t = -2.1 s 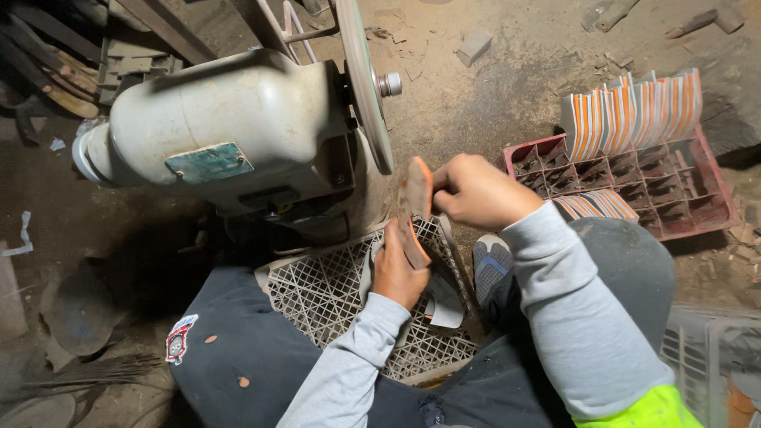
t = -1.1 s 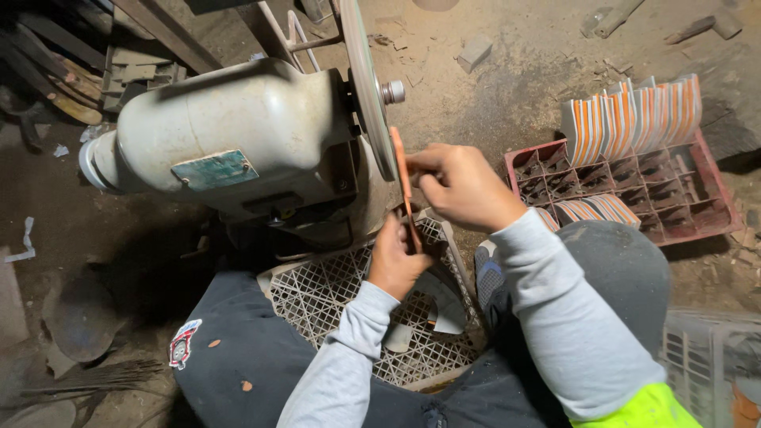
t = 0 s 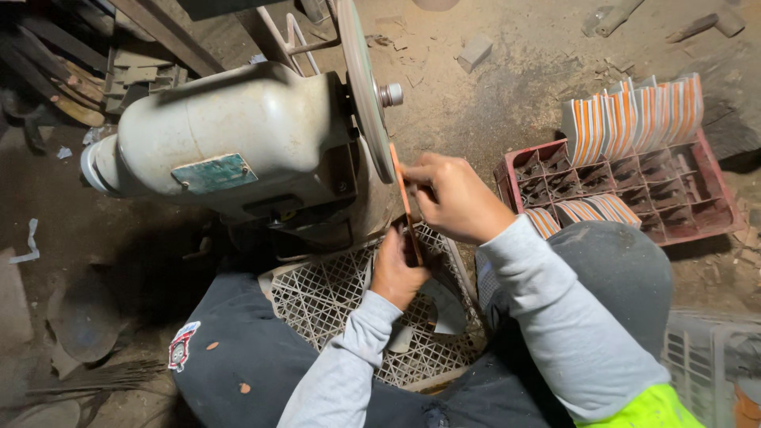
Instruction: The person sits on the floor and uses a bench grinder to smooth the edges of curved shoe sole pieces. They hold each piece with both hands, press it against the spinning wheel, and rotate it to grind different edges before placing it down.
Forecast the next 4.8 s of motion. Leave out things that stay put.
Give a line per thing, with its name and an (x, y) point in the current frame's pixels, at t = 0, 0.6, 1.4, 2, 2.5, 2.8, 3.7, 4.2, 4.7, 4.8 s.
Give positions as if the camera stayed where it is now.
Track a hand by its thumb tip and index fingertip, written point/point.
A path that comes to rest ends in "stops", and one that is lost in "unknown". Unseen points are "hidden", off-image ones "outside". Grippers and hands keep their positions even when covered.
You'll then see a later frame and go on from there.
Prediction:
curved orange sole piece: (405, 202) (417, 215) (397, 169) (397, 177) (425, 200) (411, 200) (439, 212) (396, 173) (411, 207) (418, 211)
metal locking pliers: hidden (481, 223) hidden hidden (453, 207) (445, 201) hidden hidden hidden hidden
left hand: (429, 253)/(413, 217) (386, 255)/(390, 207) (421, 223)/(420, 200) (419, 236)/(419, 215) (417, 261)/(408, 218) (415, 259)/(405, 214) (421, 250)/(407, 223) (420, 230)/(426, 210) (413, 261)/(408, 229) (406, 259)/(398, 223)
right hand: (421, 190)/(399, 172) (451, 191)/(451, 197) (418, 169)/(397, 143) (421, 178)/(392, 150) (445, 180)/(429, 167) (445, 175)/(418, 160) (440, 215)/(437, 198) (415, 157)/(389, 130) (439, 195)/(413, 181) (451, 198)/(426, 189)

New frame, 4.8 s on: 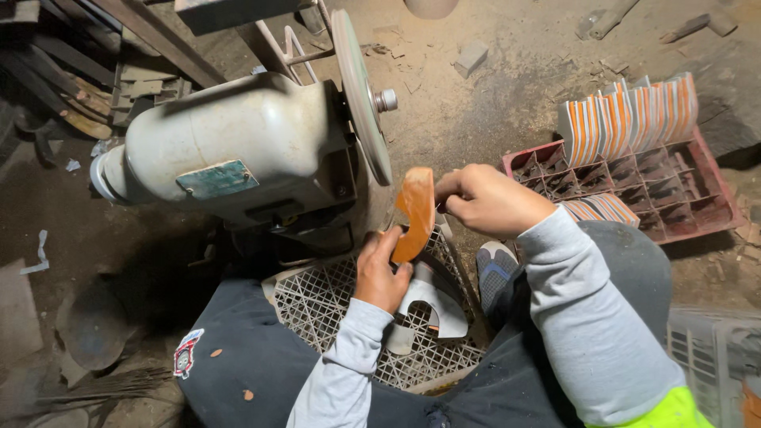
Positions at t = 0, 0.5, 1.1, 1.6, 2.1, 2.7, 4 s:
curved orange sole piece: (417, 214) (391, 171) (410, 209) (394, 175) (417, 209) (408, 196) (414, 216)
left hand: (407, 263)/(398, 227) (412, 220)/(416, 207) (413, 264)/(406, 233) (420, 244)/(414, 209) (408, 262)/(398, 228) (415, 255)/(405, 219) (420, 274)/(401, 247)
right hand: (448, 200)/(425, 192) (404, 153)/(381, 130) (437, 200)/(412, 188) (413, 170)/(386, 148) (444, 197)/(424, 190) (432, 186)/(408, 175) (439, 237)/(420, 211)

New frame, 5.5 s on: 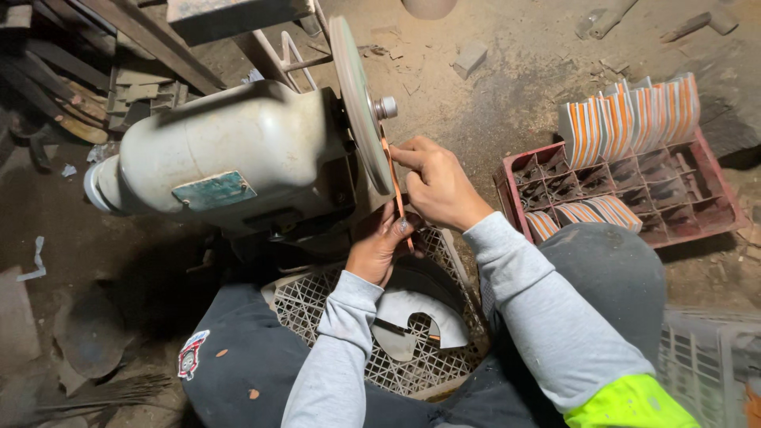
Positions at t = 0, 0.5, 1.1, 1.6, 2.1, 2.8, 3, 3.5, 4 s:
curved orange sole piece: (396, 188) (405, 218) (399, 193) (396, 180) (409, 205) (406, 210) (401, 192) (409, 222) (411, 202)
metal locking pliers: hidden (453, 217) hidden hidden (463, 222) stops
left hand: (404, 224)/(401, 202) (424, 259)/(397, 223) (423, 246)/(423, 213) (418, 239)/(407, 202) (425, 246)/(394, 208) (419, 248)/(389, 212) (419, 236)/(405, 203) (425, 259)/(392, 216) (423, 249)/(399, 211)
right hand: (418, 174)/(390, 150) (444, 201)/(422, 197) (420, 191)/(394, 177) (421, 181)/(392, 165) (446, 190)/(424, 185) (447, 196)/(428, 191) (418, 181)/(398, 169) (449, 213)/(430, 207) (442, 184)/(424, 177)

